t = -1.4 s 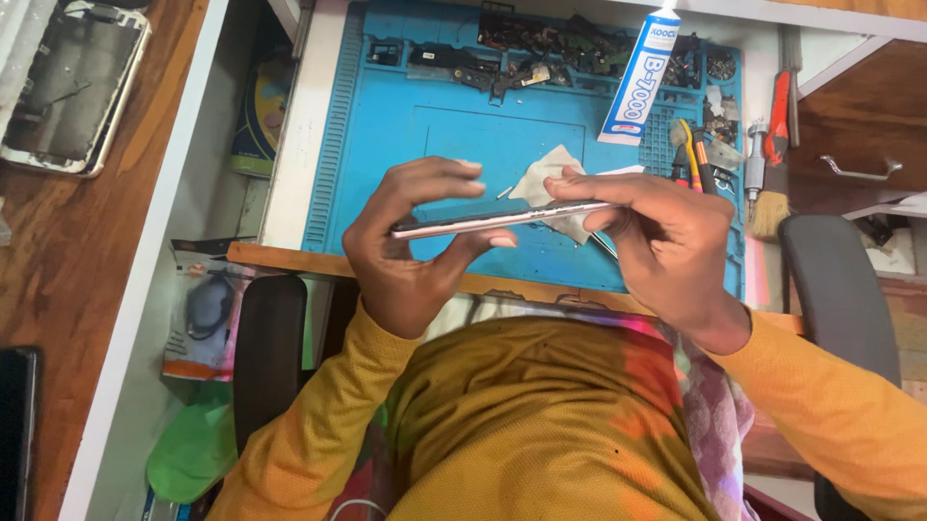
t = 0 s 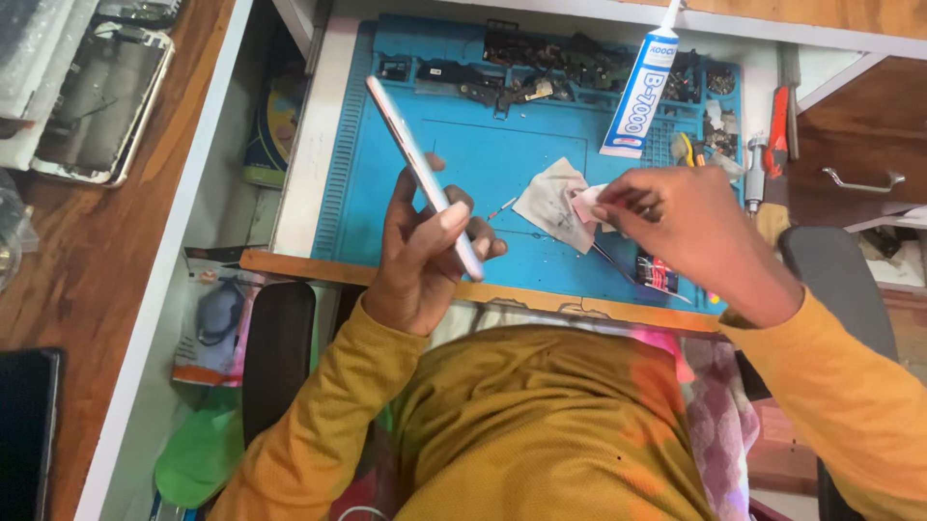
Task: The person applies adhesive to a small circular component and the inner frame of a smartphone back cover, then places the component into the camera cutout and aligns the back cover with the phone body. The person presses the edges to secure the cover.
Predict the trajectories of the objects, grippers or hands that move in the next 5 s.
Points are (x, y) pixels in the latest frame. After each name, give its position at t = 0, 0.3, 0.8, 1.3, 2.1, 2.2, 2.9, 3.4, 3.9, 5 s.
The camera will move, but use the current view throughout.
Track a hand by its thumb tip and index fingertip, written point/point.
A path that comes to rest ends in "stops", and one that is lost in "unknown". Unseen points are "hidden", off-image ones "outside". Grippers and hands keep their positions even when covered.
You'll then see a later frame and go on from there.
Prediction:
smartphone with pale pink back cover: (424, 177) (442, 185) (466, 199) (465, 211) (554, 282) (554, 280) (551, 267) (555, 276) (547, 269) (566, 215)
left hand: (453, 215)/(441, 156) (487, 208)/(444, 169) (530, 254)/(461, 183) (540, 280)/(425, 146) (583, 325)/(498, 199) (580, 326)/(504, 198) (547, 317)/(499, 183) (547, 331)/(515, 187) (554, 339)/(506, 181) (557, 293)/(531, 130)
right hand: (601, 207)/(599, 193) (542, 261)/(526, 232) (545, 281)/(537, 246) (559, 272)/(537, 224) (597, 289)/(591, 252) (600, 292)/(594, 253) (621, 286)/(601, 235) (621, 280)/(584, 232) (620, 282)/(580, 218) (643, 214)/(623, 165)

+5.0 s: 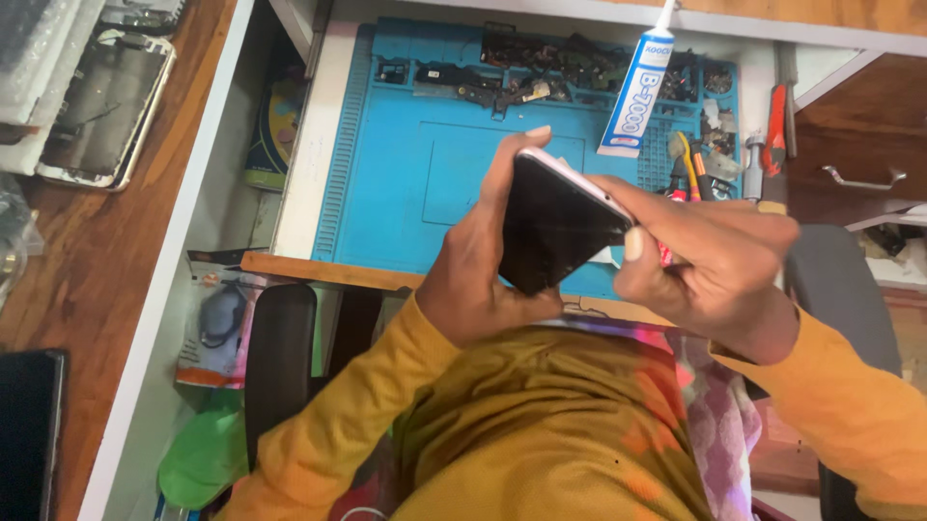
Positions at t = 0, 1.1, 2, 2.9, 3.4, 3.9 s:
smartphone with pale pink back cover: (559, 220) (442, 152) (463, 166) (506, 195) (521, 199) (522, 202)
small flat black pry piece: hidden hidden hidden (648, 160) (607, 183) (591, 185)
left hand: (553, 297)/(524, 138) (499, 216)/(381, 86) (519, 227)/(427, 103) (519, 255)/(496, 137) (521, 250)/(520, 139) (522, 255)/(521, 140)
right hand: (634, 218)/(613, 170) (605, 279)/(627, 259) (744, 146)/(749, 137) (668, 168)/(664, 164) (627, 195)/(613, 156) (612, 202)/(610, 173)

